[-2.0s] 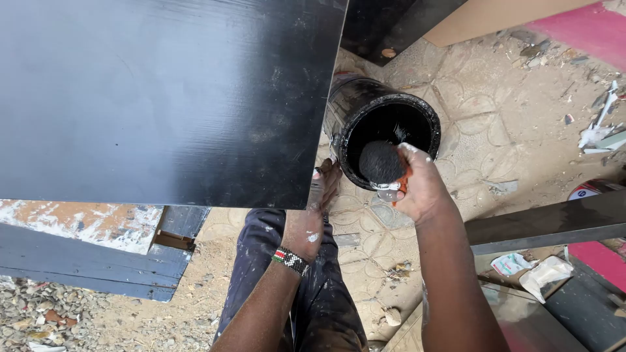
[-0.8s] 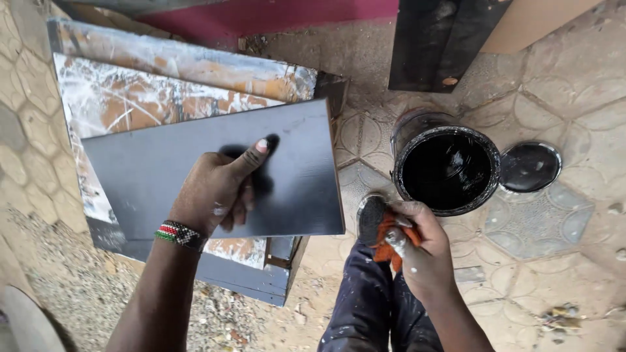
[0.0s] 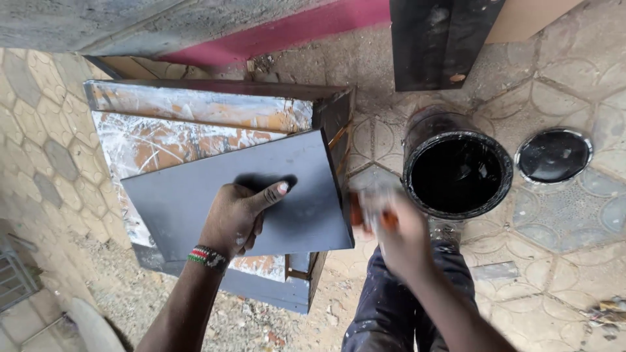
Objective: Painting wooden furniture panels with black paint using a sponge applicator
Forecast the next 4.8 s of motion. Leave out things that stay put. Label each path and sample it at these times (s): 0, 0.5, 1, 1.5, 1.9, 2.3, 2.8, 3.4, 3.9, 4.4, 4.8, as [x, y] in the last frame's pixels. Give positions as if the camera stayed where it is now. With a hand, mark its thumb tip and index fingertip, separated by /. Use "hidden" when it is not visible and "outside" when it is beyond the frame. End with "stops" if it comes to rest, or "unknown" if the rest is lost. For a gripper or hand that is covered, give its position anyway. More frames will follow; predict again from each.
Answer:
orange sponge applicator with black painted tip: [364, 212] [384, 260] [370, 180] [342, 80] [371, 213] [387, 265] [344, 81] [400, 180] [391, 199] [371, 229] [374, 234]
plain black wooden panel: [245, 198] [233, 201] [220, 204] [212, 211] [207, 209] [216, 206] [223, 204] [229, 202] [251, 220] [258, 215] [242, 225]
left hand: [290, 183]/[261, 230] [284, 167]/[252, 223] [285, 160]/[255, 213] [282, 159]/[264, 219] [278, 156]/[263, 216] [281, 156]/[264, 213] [281, 155]/[263, 212] [279, 153]/[262, 216] [286, 177]/[271, 233] [290, 173]/[275, 232] [289, 188]/[266, 250]
right hand: [365, 205]/[364, 192] [387, 254]/[382, 245] [371, 163]/[377, 156] [345, 63]/[340, 47] [357, 222]/[359, 210] [380, 259]/[387, 262] [352, 71]/[350, 66] [418, 132]/[391, 162] [405, 181]/[386, 190] [366, 206]/[357, 210] [378, 230]/[381, 227]

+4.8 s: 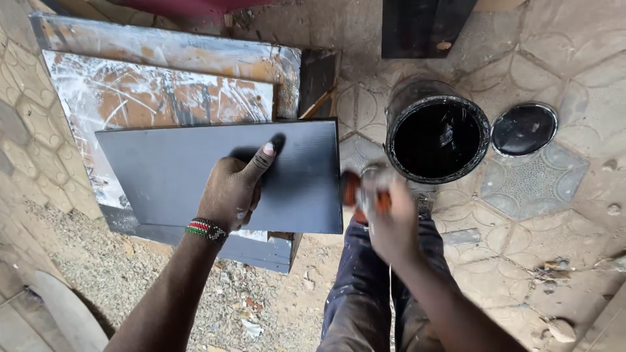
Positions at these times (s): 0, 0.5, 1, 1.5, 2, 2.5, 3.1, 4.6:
orange sponge applicator with black painted tip: [358, 194] [359, 257] [350, 60] [362, 221] [349, 278] [357, 220] [361, 197] [371, 103]
left hand: [275, 144]/[251, 205] [275, 140]/[252, 202] [274, 138]/[257, 198] [273, 138]/[257, 199] [268, 137]/[249, 197] [271, 134]/[257, 194] [273, 128]/[258, 183] [270, 129]/[247, 186]
right hand: [362, 190]/[364, 187] [363, 252]/[369, 251] [355, 45]/[360, 43] [366, 217]/[366, 207] [352, 274]/[353, 272] [356, 214]/[359, 214] [354, 168]/[352, 184] [388, 83]/[377, 91]

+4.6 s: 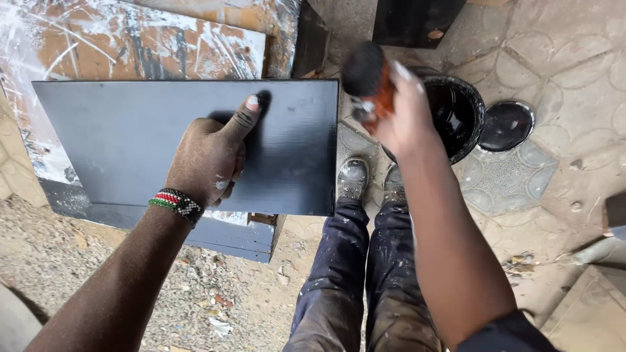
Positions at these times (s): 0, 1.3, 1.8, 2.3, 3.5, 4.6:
orange sponge applicator with black painted tip: [368, 82] [344, 147] [399, 84] [420, 232] [424, 260] outside
plain black wooden panel: [196, 145] [159, 151] [159, 146] [156, 137] [175, 150] outside
left hand: [260, 96]/[230, 160] [246, 91]/[236, 165] [247, 93]/[256, 150] [218, 138]/[229, 188] [231, 191]/[237, 203] outside
right hand: [387, 63]/[375, 69] [356, 138]/[363, 153] [423, 40]/[387, 62] [433, 207]/[429, 204] [447, 246]/[436, 229] outside

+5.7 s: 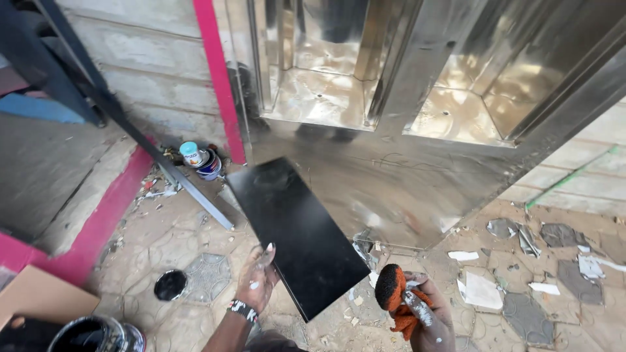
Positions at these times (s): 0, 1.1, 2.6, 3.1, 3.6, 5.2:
orange sponge applicator with black painted tip: [395, 294] [348, 147] [231, 278] [93, 342] [26, 307] [29, 297]
plain black wooden panel: [295, 235] [333, 129] hidden hidden hidden hidden
left hand: [275, 248]/[272, 250] [312, 119]/[313, 121] [142, 309]/[149, 321] outside outside [39, 351]/outside
right hand: [408, 297]/[405, 282] [352, 146]/[354, 144] [242, 264]/[231, 266] [105, 339]/[91, 326] [32, 314]/[22, 309] [32, 303]/[28, 305]

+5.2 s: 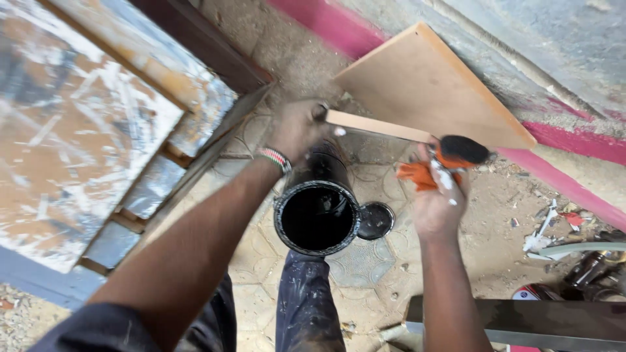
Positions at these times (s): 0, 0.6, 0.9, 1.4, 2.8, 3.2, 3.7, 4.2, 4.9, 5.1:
orange sponge applicator with black painted tip: [452, 158] outside outside [299, 287] [309, 214] [312, 226] [315, 220] [313, 253] [274, 283] [312, 261]
black wooden panel with two round hinge holes: [377, 129] hidden outside outside [50, 219] stops

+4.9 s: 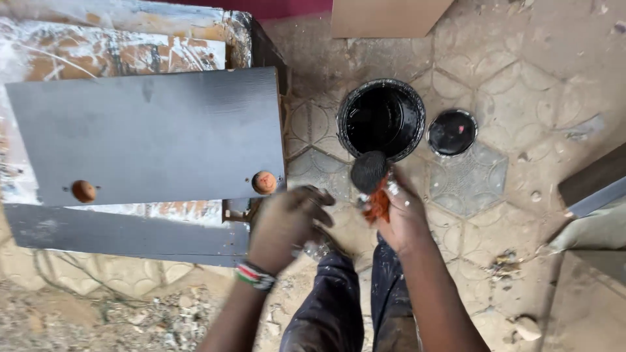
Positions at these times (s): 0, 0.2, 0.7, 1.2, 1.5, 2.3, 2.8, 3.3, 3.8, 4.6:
orange sponge applicator with black painted tip: [372, 182] [397, 155] [377, 154] [442, 130] [435, 88] [354, 187] [294, 137] [313, 217] [292, 91] [310, 212]
black wooden panel with two round hinge holes: [152, 137] [152, 137] [152, 137] [152, 137] [152, 137] [152, 137] [166, 135] [167, 133] [169, 130] [164, 133]
left hand: [326, 187]/[330, 201] [347, 185]/[357, 183] [336, 163]/[355, 158] [354, 161]/[362, 155] [371, 159]/[367, 141] [262, 156]/[284, 192] [233, 121]/[215, 174] [233, 124]/[211, 175] [235, 123]/[207, 166] [235, 127]/[206, 171]
right hand: [384, 177]/[379, 170] [398, 147]/[400, 139] [376, 150]/[377, 144] [450, 120]/[448, 116] [445, 85]/[448, 88] [362, 173]/[358, 159] [308, 141]/[300, 134] [319, 219]/[316, 215] [297, 87]/[305, 85] [319, 200]/[315, 203]

